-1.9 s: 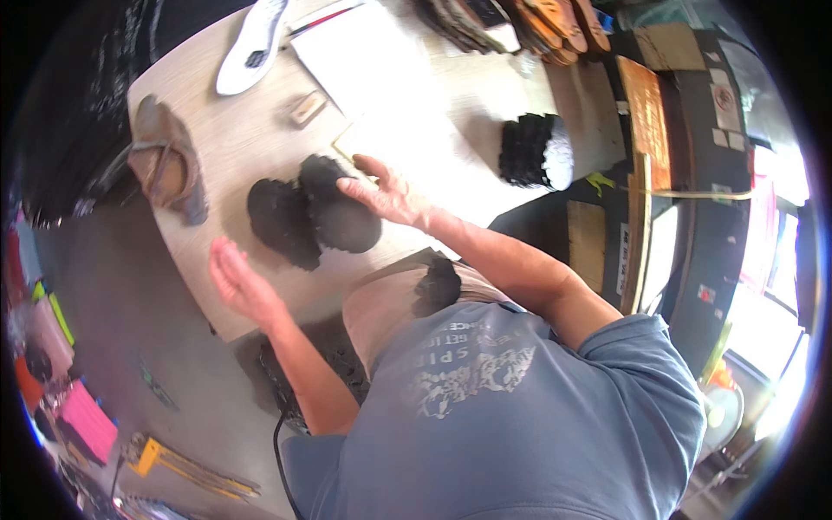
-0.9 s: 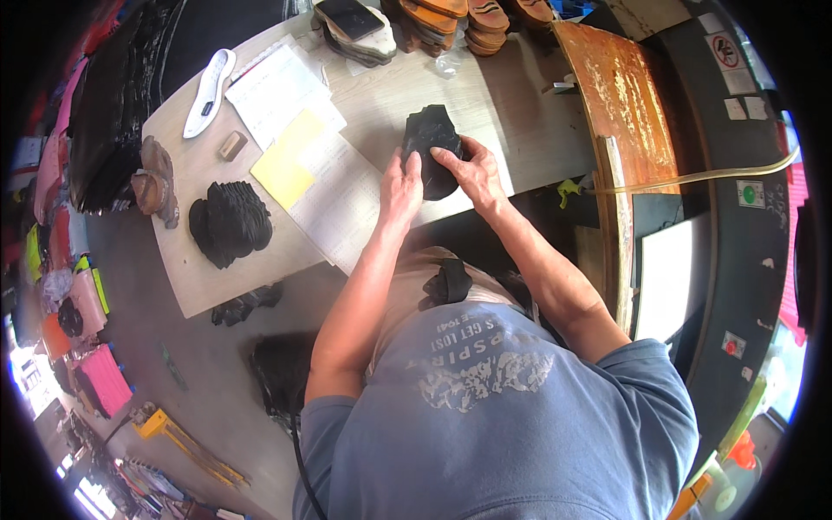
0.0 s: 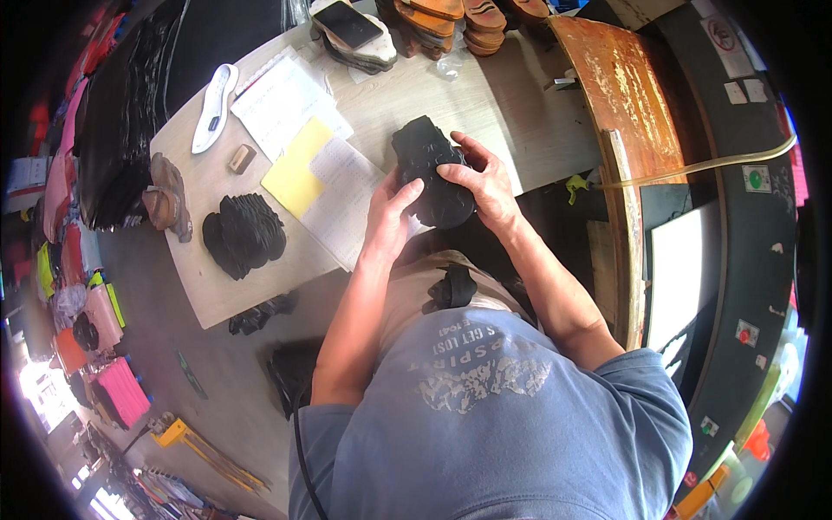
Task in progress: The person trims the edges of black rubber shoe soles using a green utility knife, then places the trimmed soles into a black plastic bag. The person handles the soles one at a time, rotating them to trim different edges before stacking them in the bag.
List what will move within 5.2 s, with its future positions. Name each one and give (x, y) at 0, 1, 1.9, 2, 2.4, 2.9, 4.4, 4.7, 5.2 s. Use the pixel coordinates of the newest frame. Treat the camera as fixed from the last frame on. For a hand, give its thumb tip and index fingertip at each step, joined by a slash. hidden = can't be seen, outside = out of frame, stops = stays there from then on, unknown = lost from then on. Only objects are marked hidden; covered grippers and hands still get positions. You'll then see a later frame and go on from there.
stack of black rubber soles: (435, 175) (441, 232) (380, 268) (393, 298) (376, 324) (287, 349) (353, 398) (358, 398) (284, 363)
green air blow gun with metal nozzle: (576, 186) (576, 186) (550, 216) (547, 219) (533, 234) (415, 358) (376, 366) (379, 358) (381, 355)
left hand: (416, 180)/(422, 157) (400, 214)/(427, 198) (338, 288)/(363, 236) (363, 315)/(382, 266) (340, 341)/(353, 300) (269, 372)/(265, 343) (355, 412)/(339, 368) (361, 411)/(346, 370) (272, 389)/(267, 357)
right hand: (442, 169)/(451, 137) (423, 166)/(415, 147) (571, 188)/(576, 182) (572, 194)/(581, 189) (546, 248)/(554, 239) (436, 358)/(428, 336) (414, 362)/(404, 338) (413, 351)/(397, 330) (409, 355)/(392, 328)

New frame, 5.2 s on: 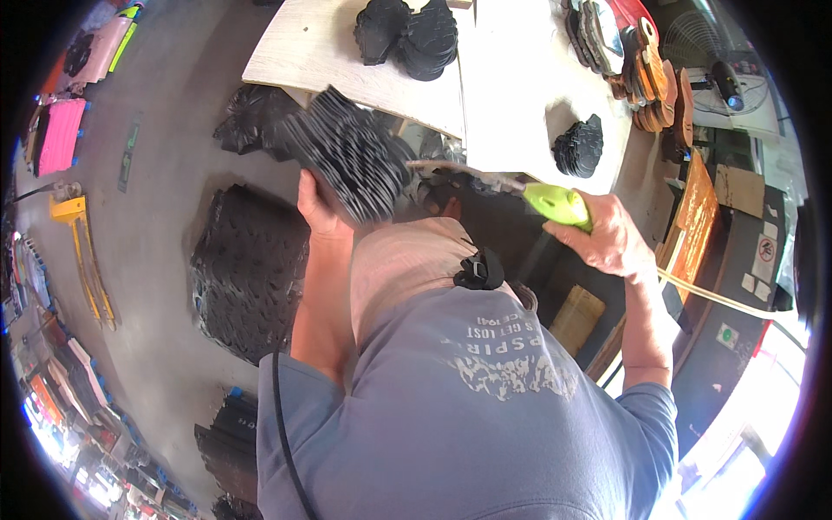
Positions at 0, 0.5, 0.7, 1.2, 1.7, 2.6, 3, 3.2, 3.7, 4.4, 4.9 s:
stack of black rubber soles: (348, 153) (337, 121) (337, 123) (323, 131) (335, 156) (393, 233) (366, 147) (341, 132) (332, 134) (362, 188) (400, 222)
green air blow gun with metal nozzle: (556, 204) (546, 227) (554, 225) (555, 223) (581, 200) (557, 216) (546, 224) (545, 224) (562, 211) (585, 168) (592, 188)
left hand: (296, 172)/(323, 136) (285, 140)/(311, 102) (278, 142)/(310, 105) (260, 160)/(307, 98) (273, 180)/(320, 133) (385, 234)/(395, 196) (315, 156)/(348, 133) (292, 144)/(319, 115) (274, 154)/(320, 96) (321, 214)/(337, 156) (382, 258)/(410, 180)
right hand: (552, 229)/(551, 197) (540, 239)/(553, 220) (544, 242)/(554, 220) (548, 238)/(555, 219) (565, 222)/(562, 195) (567, 237)/(569, 200) (547, 241)/(554, 220) (542, 240)/(554, 225) (552, 227)/(560, 212) (581, 197)/(577, 173) (596, 218)/(588, 191)

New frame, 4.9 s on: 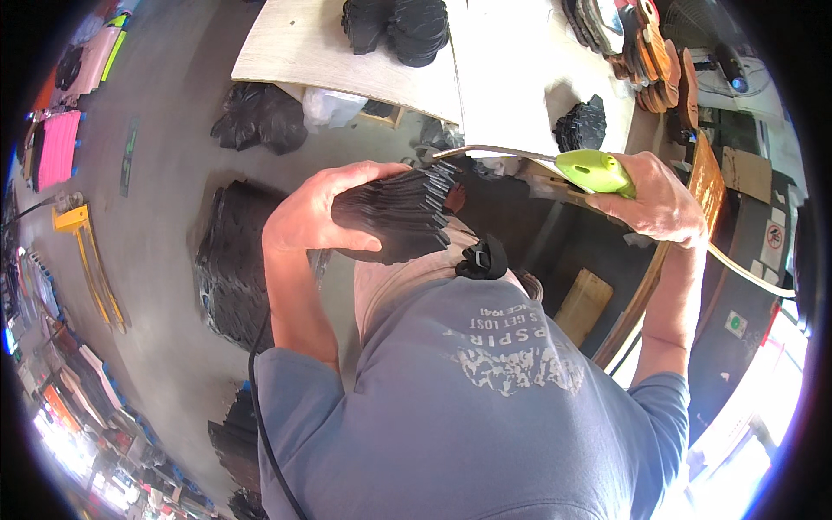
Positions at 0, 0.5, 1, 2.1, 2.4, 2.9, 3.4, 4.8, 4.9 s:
stack of black rubber soles: (394, 214) (397, 232) (401, 229) (341, 96) (345, 87) (357, 86) (375, 100) (520, 135) (505, 114)
green air blow gun with metal nozzle: (594, 173) (558, 212) (558, 193) (555, 201) (554, 199) (569, 185) (555, 220) (630, 229) (630, 229)
left hand: (377, 253)/(403, 170) (383, 251)/(402, 193) (386, 253)/(407, 179) (286, 114)/(312, 82) (294, 100)/(320, 70) (297, 105)/(323, 71) (313, 119)/(349, 80) (481, 125)/(498, 114) (469, 111)/(484, 99)
right hand: (599, 205)/(591, 176) (568, 232)/(567, 203) (561, 211)/(557, 179) (551, 206)/(559, 191) (551, 203)/(561, 186) (565, 190)/(573, 176) (560, 228)/(564, 208) (528, 127)/(519, 80) (521, 135)/(511, 88)

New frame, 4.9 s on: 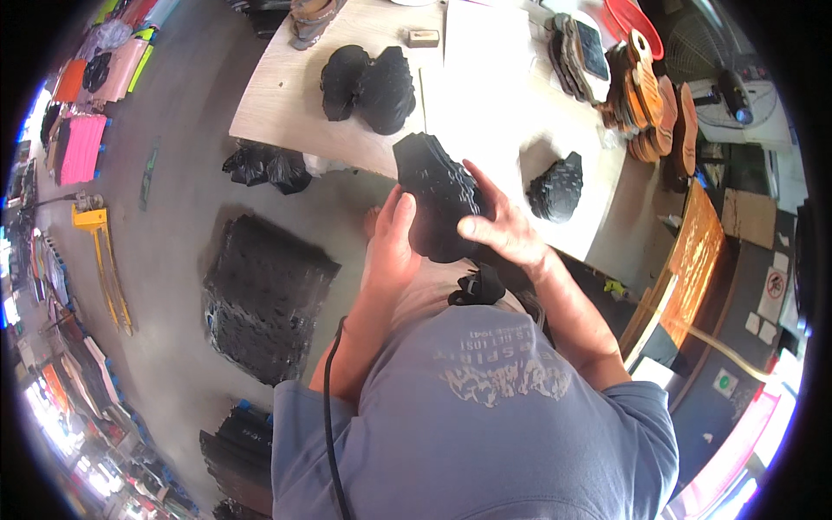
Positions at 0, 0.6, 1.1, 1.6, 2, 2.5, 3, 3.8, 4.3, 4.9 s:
stack of black rubber soles: (439, 198) (316, 85) (336, 72) stops
left hand: (406, 195)/(429, 177) (292, 102)/(309, 86) (313, 105)/(326, 96) (326, 117)/(331, 121) (349, 92)/(328, 91) (321, 98)/(311, 100) (470, 183)/(471, 185) (563, 185)/(539, 182) (559, 189)/(542, 175) (550, 160)/(553, 163)
right hand: (453, 218)/(466, 159) (338, 88)/(328, 69) (344, 67)/(320, 65) (335, 63)/(342, 48) (326, 62)/(339, 56) (350, 42)/(358, 32) (577, 183)/(596, 193) (552, 195)/(553, 189) (549, 206)/(572, 187) (552, 187)/(569, 171)

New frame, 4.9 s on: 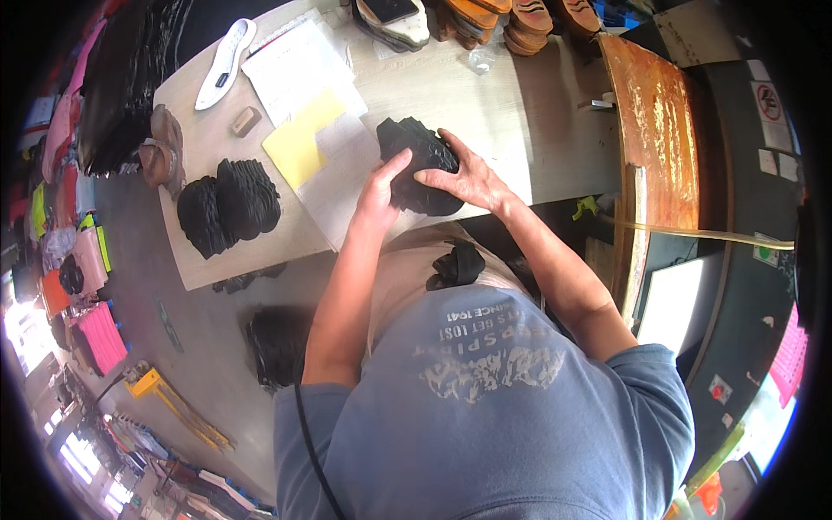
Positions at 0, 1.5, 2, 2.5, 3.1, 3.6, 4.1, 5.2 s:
stack of black rubber soles: (420, 166) (408, 195) (383, 188) (372, 193) (370, 188) (261, 232) (249, 273) (199, 395)
green air blow gun with metal nozzle: (586, 205) (586, 205) (586, 205) (586, 205) (586, 205) hidden hidden (445, 310)
left hand: (405, 151)/(419, 144) (383, 187)/(410, 181) (352, 178)/(381, 164) (335, 188)/(375, 158) (334, 191)/(380, 154) (287, 194)/(314, 166) (272, 224)/(287, 191) (206, 357)/(195, 350)
right hand: (421, 179)/(447, 132) (410, 200)/(432, 176) (428, 177)/(435, 153) (438, 162)/(435, 157) (410, 186)/(405, 166) (534, 175)/(533, 156) (578, 215)/(589, 205) (488, 335)/(462, 319)

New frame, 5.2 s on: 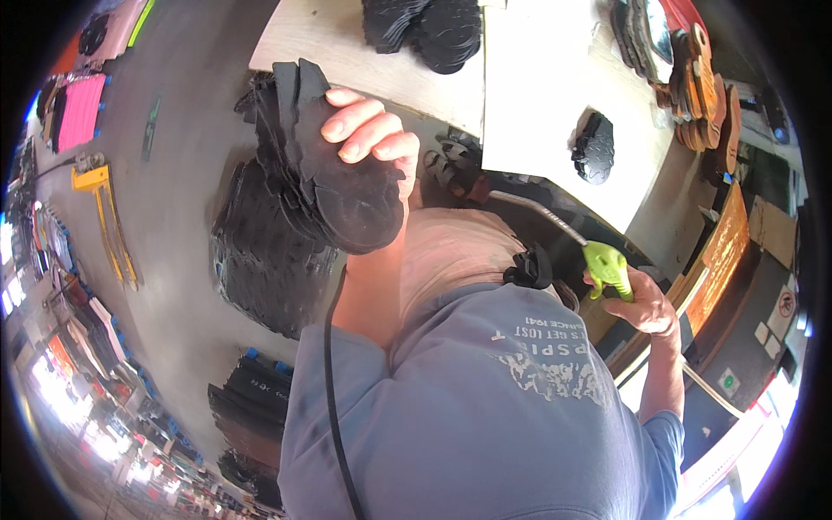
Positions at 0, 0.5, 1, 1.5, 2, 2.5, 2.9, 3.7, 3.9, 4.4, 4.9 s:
stack of black rubber soles: (331, 159) (283, 196) (285, 196) (287, 190) (298, 177) (295, 177) (287, 183) (293, 218) (364, 238) (438, 284) (386, 224)
green air blow gun with metal nozzle: (606, 266) (579, 299) (592, 279) (568, 295) (585, 246) (566, 281) (571, 273) (610, 258) (639, 231) (607, 245) (608, 240)
left hand: (320, 125)/(331, 97) (271, 166)/(269, 143) (269, 171)/(273, 146) (259, 185)/(272, 142) (256, 190)/(279, 139) (248, 193)/(279, 131) (252, 178)/(280, 133) (277, 208)/(312, 174) (333, 277)/(366, 203) (414, 311)/(447, 257) (358, 238)/(376, 187)
right hand: (609, 307)/(593, 283) (558, 318)/(566, 299) (564, 311)/(566, 291) (561, 301)/(568, 282) (566, 278)/(567, 256) (562, 287)/(565, 269) (564, 287)/(570, 272) (585, 280)/(588, 258) (619, 261)/(615, 224) (619, 264)/(613, 237) (599, 270)/(597, 250)

